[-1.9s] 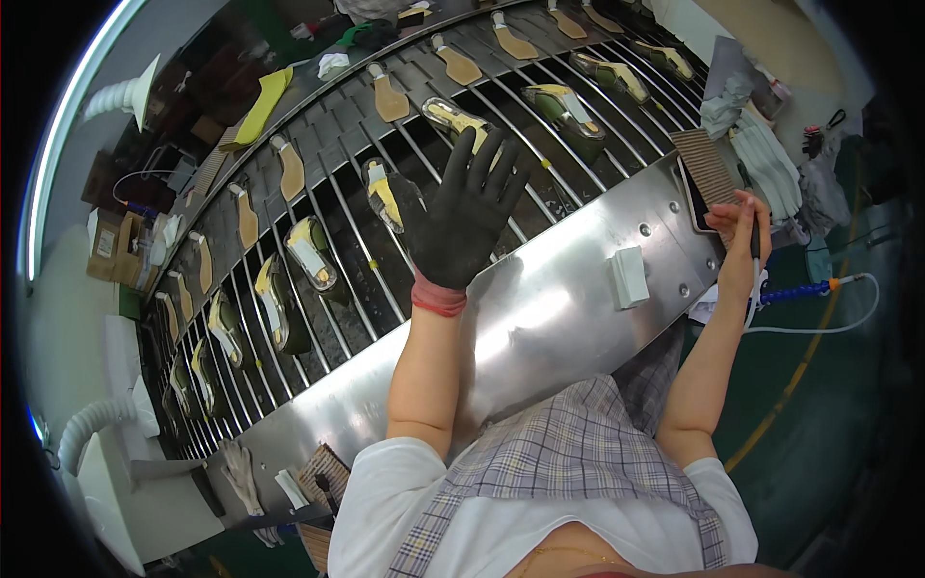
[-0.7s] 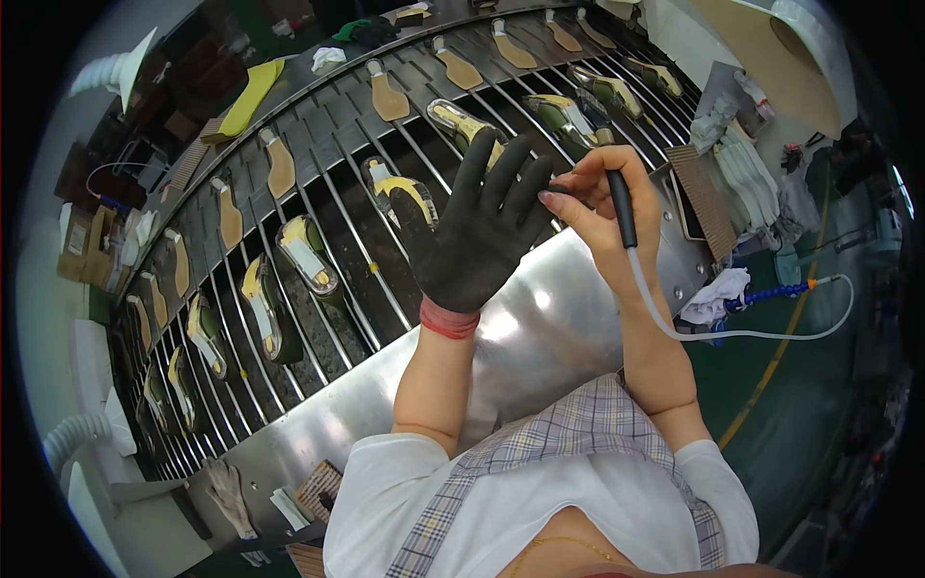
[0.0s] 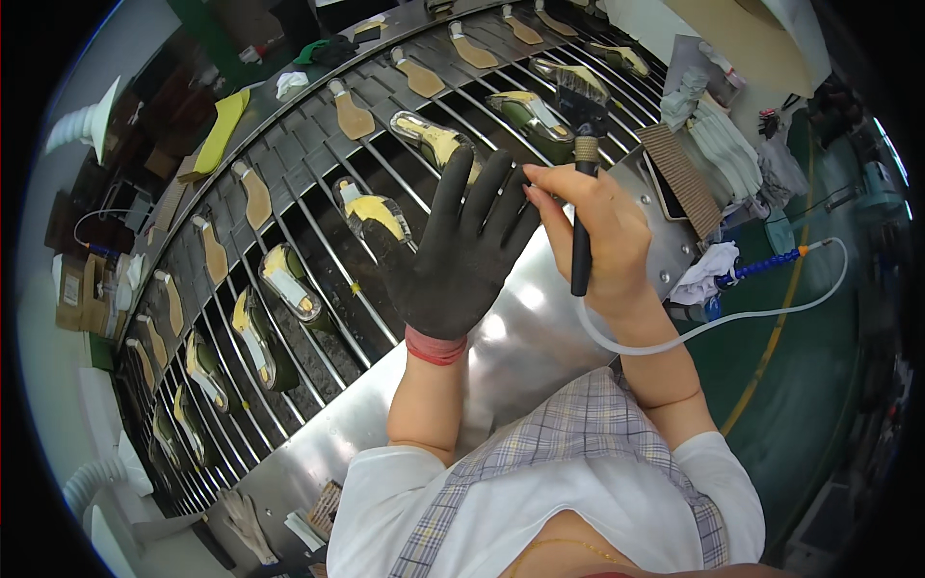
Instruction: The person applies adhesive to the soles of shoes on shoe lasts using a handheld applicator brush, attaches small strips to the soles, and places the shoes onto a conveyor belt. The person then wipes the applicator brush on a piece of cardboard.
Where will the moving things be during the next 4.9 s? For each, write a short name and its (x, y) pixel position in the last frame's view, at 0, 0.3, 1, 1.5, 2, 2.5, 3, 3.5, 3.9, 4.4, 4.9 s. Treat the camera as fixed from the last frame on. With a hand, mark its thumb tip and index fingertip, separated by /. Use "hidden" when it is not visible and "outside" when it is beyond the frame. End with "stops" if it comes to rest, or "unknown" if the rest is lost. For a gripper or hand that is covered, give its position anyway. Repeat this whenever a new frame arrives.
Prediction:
black applicator brush with hose: (585, 185) (554, 196) (584, 197) (603, 212) (615, 217) (629, 206) (624, 201) (650, 198) (624, 197) (609, 169) (597, 169)
left hand: (361, 227)/(458, 150) (379, 229)/(466, 161) (444, 244)/(524, 167) (464, 257)/(559, 177) (471, 263)/(546, 184) (491, 252)/(558, 187) (541, 252)/(583, 179) (395, 226)/(477, 148) (448, 228)/(512, 150) (554, 169)/(518, 138) (538, 173)/(506, 154)
right hand: (537, 197)/(543, 177) (532, 214)/(539, 195) (566, 231)/(579, 214) (588, 236)/(595, 215) (583, 220)/(592, 217) (593, 216)/(605, 205) (603, 214)/(608, 201) (601, 211)/(615, 203) (561, 198)/(585, 175) (574, 161)/(573, 146) (557, 158)/(555, 141)

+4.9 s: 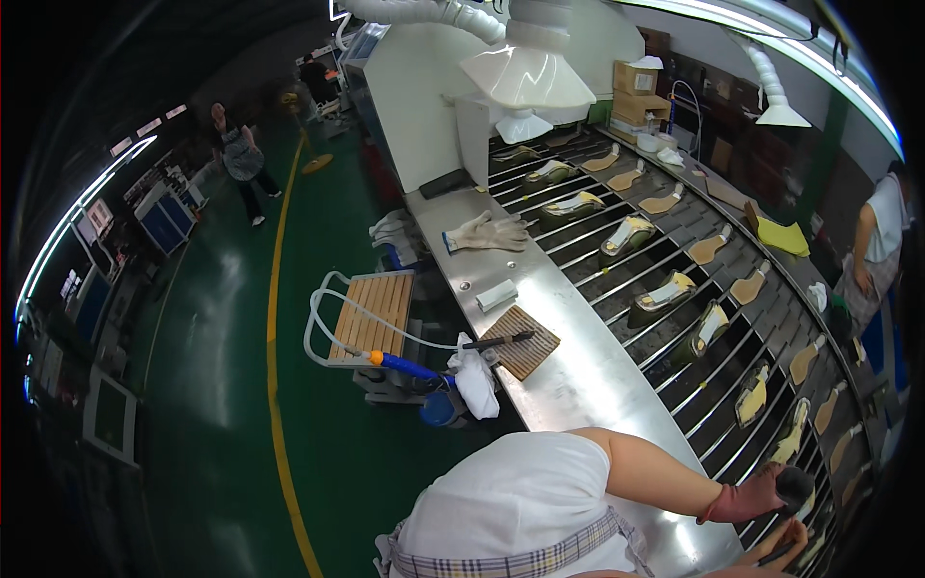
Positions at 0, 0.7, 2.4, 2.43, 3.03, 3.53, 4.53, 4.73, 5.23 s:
black applicator brush with hose: (778, 551) (783, 546) outside stops
left hand: (786, 506)/(798, 481) (785, 510)/(798, 487) (729, 551)/(756, 539) (725, 555)/(754, 544) (752, 543)/(773, 533) (733, 549)/(766, 535) (734, 542)/(758, 529) (731, 543)/(756, 531) (728, 546)/(756, 538)
right hand: (789, 520)/(800, 515) (791, 518)/(803, 513) (740, 563)/(748, 572) (739, 565)/(747, 574) (740, 553)/(751, 562) (740, 559)/(750, 567) (738, 555)/(749, 561) (736, 557)/(748, 562) (733, 561)/(744, 567)

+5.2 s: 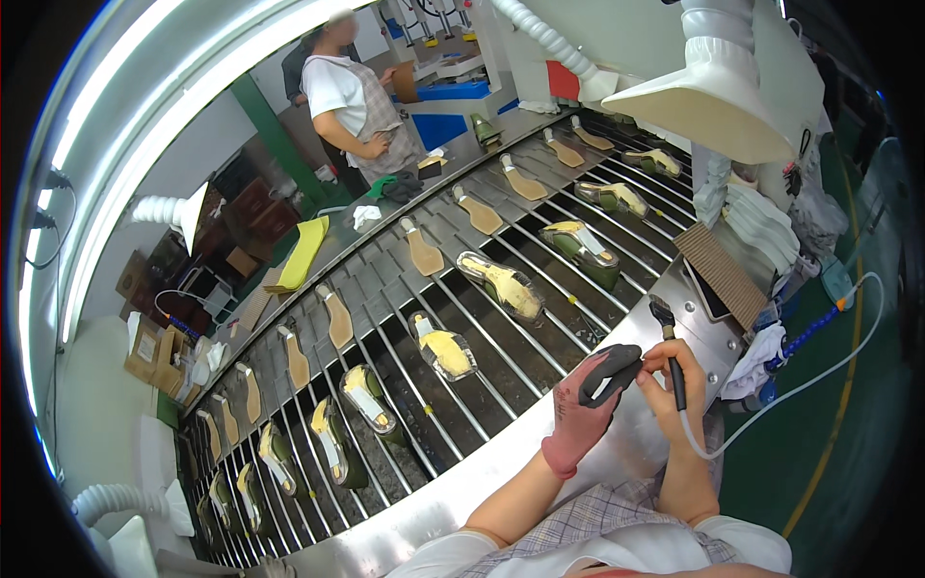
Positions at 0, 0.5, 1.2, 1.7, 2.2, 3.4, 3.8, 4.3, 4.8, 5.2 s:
black applicator brush with hose: (672, 353) (666, 356) (676, 351) (683, 355) (683, 353) (660, 359) (680, 340) (742, 306) (729, 329) (712, 355)
corrugated cardboard piece: (720, 275) (720, 275) (720, 275) (720, 275) (720, 275) (720, 275) (720, 275) (720, 268) (665, 284) (636, 307)
left hand: (618, 388)/(614, 353) (616, 392)/(609, 357) (632, 393)/(627, 359) (643, 380)/(636, 348) (644, 380)/(635, 348) (615, 393)/(609, 361) (599, 369)/(594, 345) (565, 348)/(568, 329) (553, 335)/(560, 312) (526, 338)/(542, 322)
right hand: (638, 375)/(648, 359) (633, 376)/(643, 359) (643, 373)/(656, 357) (652, 364)/(661, 347) (652, 364)/(661, 346) (626, 383)/(635, 363) (660, 357)/(664, 346) (735, 322)/(736, 300) (716, 333)/(714, 323) (696, 359)/(691, 353)

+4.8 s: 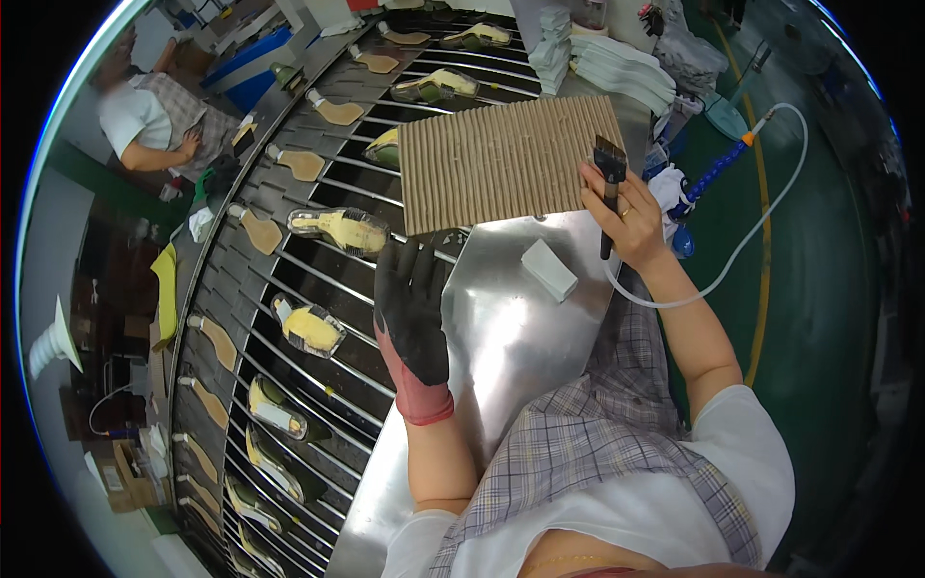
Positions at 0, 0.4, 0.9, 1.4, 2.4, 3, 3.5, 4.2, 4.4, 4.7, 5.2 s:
black applicator brush with hose: (610, 192) (595, 232) (565, 239) (645, 182) (582, 144) stops
corrugated cardboard piece: (509, 163) (473, 207) (397, 335) (492, 312) (566, 153) stops
translucent bottle with blue lid: hidden hidden hidden hidden hidden (662, 252) (685, 244) (686, 307) (663, 312) (659, 323) (425, 382)
left hand: (386, 278)/(393, 242) (364, 289)/(378, 262) (289, 341)/(283, 311) (401, 308)/(393, 294) (437, 209)/(416, 187) (469, 311)/(431, 292) (472, 306)/(434, 289) (474, 304)/(438, 288) (473, 303)/(438, 287) (473, 305)/(438, 287) (484, 336)/(415, 293)
right hand: (595, 200)/(588, 190) (578, 240)/(567, 237) (549, 273)/(555, 247) (624, 158)/(611, 159) (653, 250)/(649, 254) (662, 248)/(678, 216) (691, 239)/(709, 224) (688, 296)/(683, 260) (670, 303)/(672, 260) (659, 309)/(660, 269) (568, 344)/(546, 266)

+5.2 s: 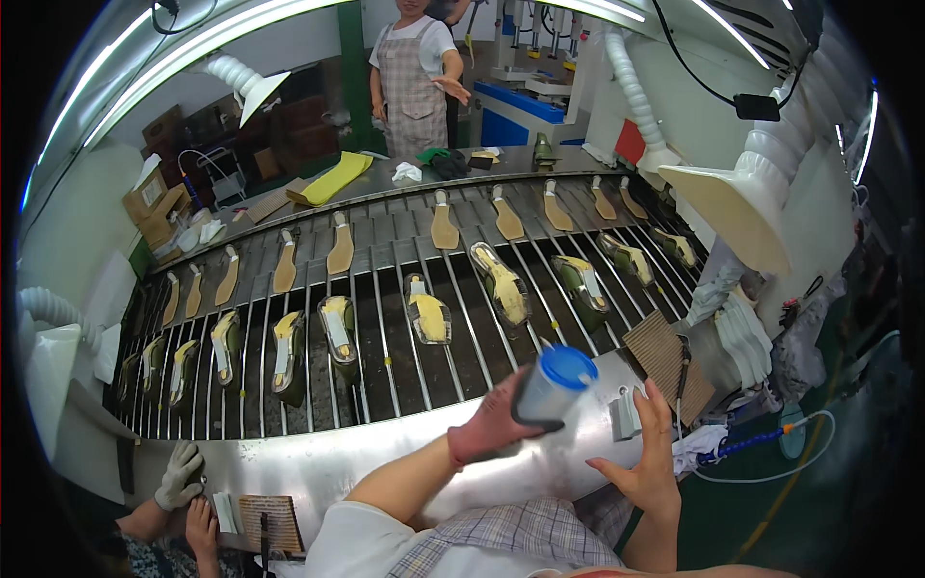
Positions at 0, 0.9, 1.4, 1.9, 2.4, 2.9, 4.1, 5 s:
translucent bottle with blue lid: (551, 389) (434, 155) (392, 85) (392, 85) (392, 85) hidden hidden hidden
left hand: (542, 422)/(529, 362) (444, 157)/(435, 162) (425, 143)/(394, 150) (451, 251)/(469, 238) (607, 345)/(606, 310) (577, 319)/(595, 312) (584, 345)/(594, 330) (521, 284)/(535, 267)
right hand: (593, 463)/(626, 404) (538, 469)/(540, 470) (539, 468)/(542, 469) (545, 431)/(543, 441) (631, 294)/(636, 268) (607, 299)/(598, 293) (681, 304)/(668, 313) (508, 348)/(513, 328)

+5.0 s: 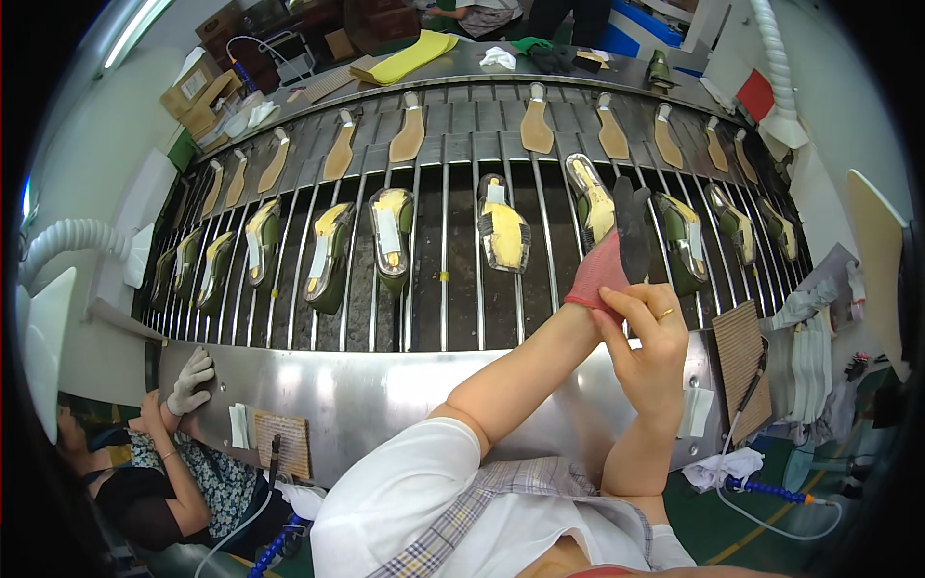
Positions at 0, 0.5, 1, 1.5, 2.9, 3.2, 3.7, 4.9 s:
left hand: (630, 229)/(652, 212) (638, 216)/(638, 177) (622, 210)/(627, 172) (600, 189)/(622, 168) (574, 187)/(578, 167) (591, 201)/(578, 175) (595, 224)/(567, 166) (636, 280)/(657, 237)
right hand: (600, 315)/(615, 294) (590, 316)/(594, 316) (567, 324)/(572, 322) (559, 328)/(564, 323) (532, 346)/(540, 340) (553, 331)/(553, 315) (554, 309)/(551, 297) (569, 308)/(574, 301)

